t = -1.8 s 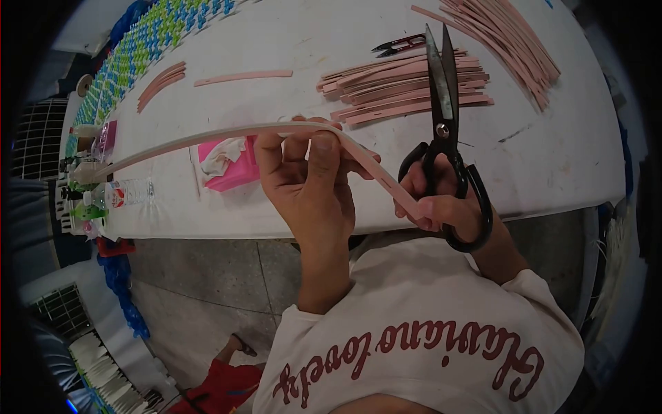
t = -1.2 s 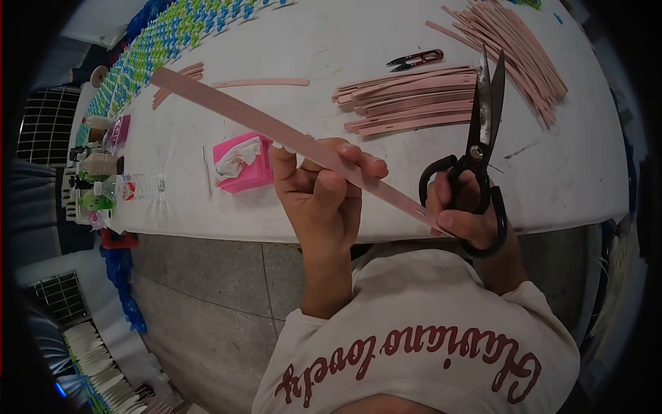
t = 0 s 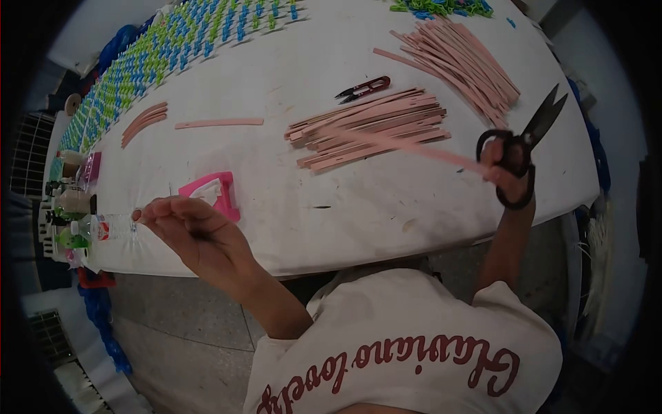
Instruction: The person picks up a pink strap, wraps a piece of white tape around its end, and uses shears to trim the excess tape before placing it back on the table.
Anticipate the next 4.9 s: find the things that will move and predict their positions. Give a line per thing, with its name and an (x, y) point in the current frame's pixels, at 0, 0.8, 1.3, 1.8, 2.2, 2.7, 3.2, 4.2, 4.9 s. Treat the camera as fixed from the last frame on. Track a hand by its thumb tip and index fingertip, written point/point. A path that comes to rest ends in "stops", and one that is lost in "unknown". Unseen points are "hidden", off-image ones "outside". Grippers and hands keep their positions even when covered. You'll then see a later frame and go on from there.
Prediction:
large black shears: (525, 140) (508, 81) (464, 82) (470, 82) (450, 124) (430, 202) (405, 215) (398, 222) (425, 184)
pink strap: hidden hidden hidden (404, 92) (378, 137) (341, 196) (335, 246) (319, 274) (317, 250)
left hand: (156, 227)/(139, 216) (376, 116)/(378, 107) (407, 140)/(412, 130) (394, 108)/(391, 98) (376, 148)/(357, 95) (275, 188)/(248, 156) (287, 239)/(240, 194) (287, 260)/(223, 221) (266, 246)/(222, 194)
right hand: (490, 171)/(497, 159) (505, 91)/(514, 92) (458, 98)/(472, 96) (455, 89)/(462, 92) (429, 183)/(431, 160) (385, 256)/(408, 228) (387, 234)/(408, 187) (393, 232)/(410, 197) (372, 243)/(398, 205)

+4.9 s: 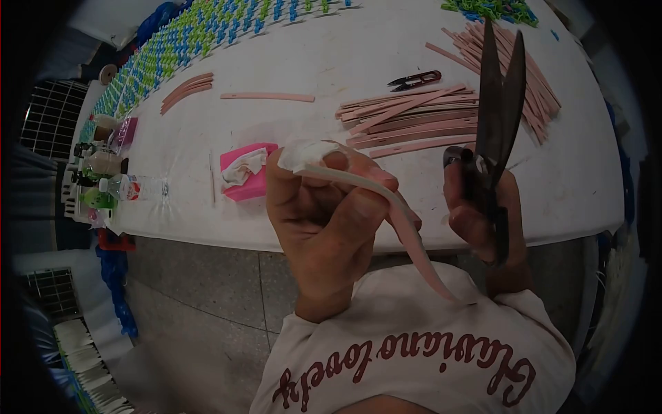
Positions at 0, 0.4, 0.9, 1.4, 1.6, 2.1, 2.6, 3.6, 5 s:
large black shears: (485, 166) (456, 99) (439, 120) (470, 118) (493, 166) (446, 227) (445, 228) (484, 182) (463, 165)
pink strap: (395, 205) (427, 206) (402, 173) (414, 181) (385, 191) (355, 228) (342, 233) (352, 195) (350, 185)
left hand: (340, 198)/(307, 136) (419, 207)/(379, 168) (379, 168)/(340, 120) (396, 190)/(347, 120) (392, 202)/(330, 130) (348, 236)/(312, 215) (339, 240)/(328, 224) (362, 215)/(325, 160) (358, 202)/(318, 139)
right hand: (434, 215)/(458, 184) (426, 180)/(423, 177) (417, 183)/(418, 190) (437, 194)/(427, 190) (447, 200)/(459, 165) (437, 227)/(460, 189) (434, 224)/(462, 192) (441, 235)/(448, 215) (437, 208)/(451, 179)

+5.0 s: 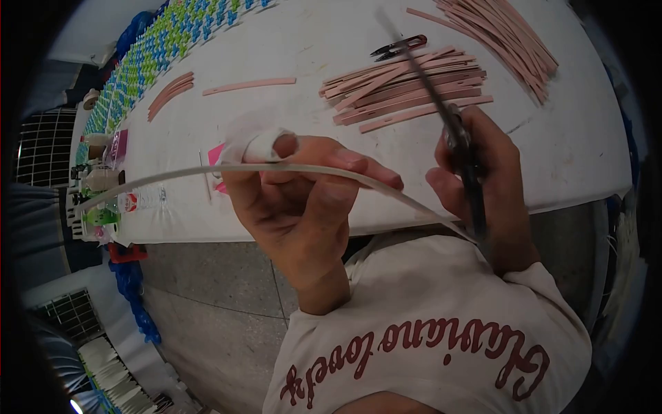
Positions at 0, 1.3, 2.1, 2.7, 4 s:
large black shears: (455, 129) (420, 93) (384, 135) (467, 108) (437, 126)
pink strap: (310, 169) (367, 139) (282, 145) (283, 126) (277, 122)
left hand: (325, 186)/(263, 122) (404, 192)/(345, 123) (287, 160)/(235, 127) (286, 147)/(227, 122) (295, 154)/(219, 117)
right hand: (431, 182)/(444, 147) (420, 155)/(409, 192) (394, 197)/(396, 219) (421, 182)/(432, 163) (409, 182)/(422, 171)

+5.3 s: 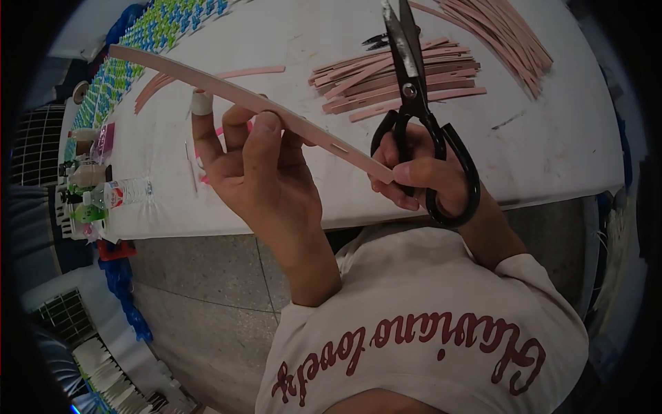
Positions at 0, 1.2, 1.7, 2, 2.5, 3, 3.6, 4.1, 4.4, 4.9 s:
large black shears: (410, 92) (446, 74) (454, 94) (471, 111) (480, 133) (488, 139) (568, 71) (539, 63) (559, 59) (584, 49)
pink strap: (259, 106) (287, 102) (276, 118) (280, 128) (297, 136) (326, 152) (496, 9) hidden hidden hidden
pink strap: (378, 68) (378, 68) (378, 68) (378, 68) (378, 68) (378, 68) (378, 68) (392, 57) (398, 33) (435, 107)
left hand: (264, 124)/(210, 95) (384, 158)/(343, 86) (294, 134)/(270, 79) (270, 139)/(237, 81) (240, 138)/(216, 87) (199, 144)/(189, 99) (403, 34)/outside (382, 57)/(381, 44) (388, 43)/(381, 26) (401, 171)/(405, 153)
right hand: (403, 171)/(398, 161) (415, 159)/(419, 138) (436, 181)/(433, 153) (451, 190)/(450, 159) (464, 196)/(460, 169) (474, 195)/(471, 170) (543, 83)/(547, 82) (537, 71)/(544, 78) (552, 58)/(551, 63) (519, 71)/(503, 60)

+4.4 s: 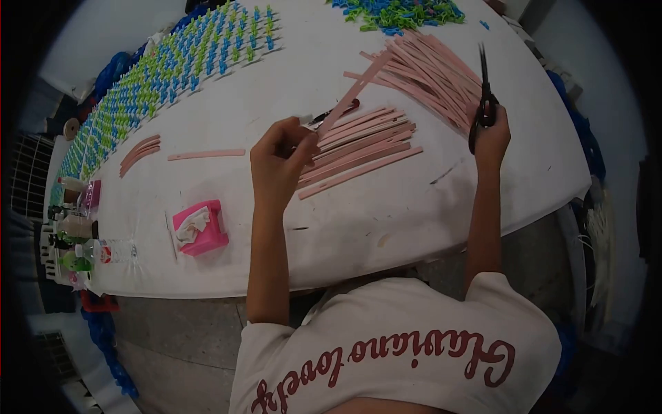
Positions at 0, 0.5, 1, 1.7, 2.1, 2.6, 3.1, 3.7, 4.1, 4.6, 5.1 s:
large black shears: (486, 98) (455, 108) (452, 83) (401, 146) (396, 144) (411, 150) (432, 178) (472, 132) (452, 68) (443, 46) (421, 79)
pink strap: (339, 109) (369, 178) (373, 194) (390, 188) (388, 184) (396, 190) (395, 186) (402, 179) (405, 165) (408, 176) (379, 159)
left hand: (311, 137)/(306, 121) (318, 247)/(320, 233) (318, 246)/(326, 227) (312, 217)/(286, 162) (316, 220)/(290, 171) (327, 228)/(306, 178) (321, 256)/(300, 205) (316, 266)/(303, 229) (314, 242)/(306, 217) (314, 244)/(316, 228) (306, 257)/(303, 229)
right hand: (478, 101)/(480, 105) (387, 158)/(377, 150) (385, 144)/(394, 122) (336, 207)/(344, 177) (336, 204)/(346, 173) (350, 207)/(356, 178) (356, 221)/(370, 192) (386, 147)/(404, 138) (394, 86)/(409, 83) (401, 67)/(400, 67) (382, 103)/(387, 107)

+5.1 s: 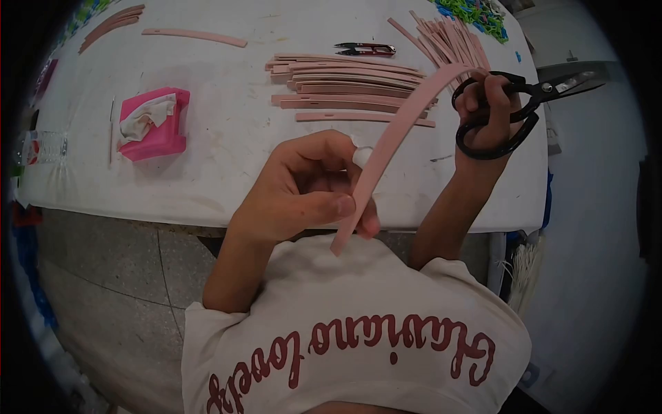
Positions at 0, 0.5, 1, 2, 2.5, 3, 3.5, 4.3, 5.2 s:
large black shears: (542, 91) (488, 88) (489, 88) (494, 94) (465, 100) (453, 122) (463, 139) (397, 203) (398, 201)
pink strap: (405, 116) (348, 63) (350, 62) (357, 73) (324, 96) (335, 103) (288, 119) (252, 227) (248, 231)
left hand: (352, 203)/(358, 161) (333, 173)/(331, 111) (342, 174)/(332, 101) (364, 175)/(351, 100) (364, 160)/(331, 86) (355, 145)/(336, 109) (346, 160)/(320, 121) (301, 199)/(296, 166) (292, 221)/(283, 190)
right hand: (495, 79)/(488, 83) (435, 101)/(441, 100) (437, 101)/(443, 101) (434, 108)/(442, 107) (400, 139)/(409, 127) (388, 176)/(400, 148) (416, 176)/(429, 141) (386, 215)/(411, 172) (388, 202)/(411, 173)

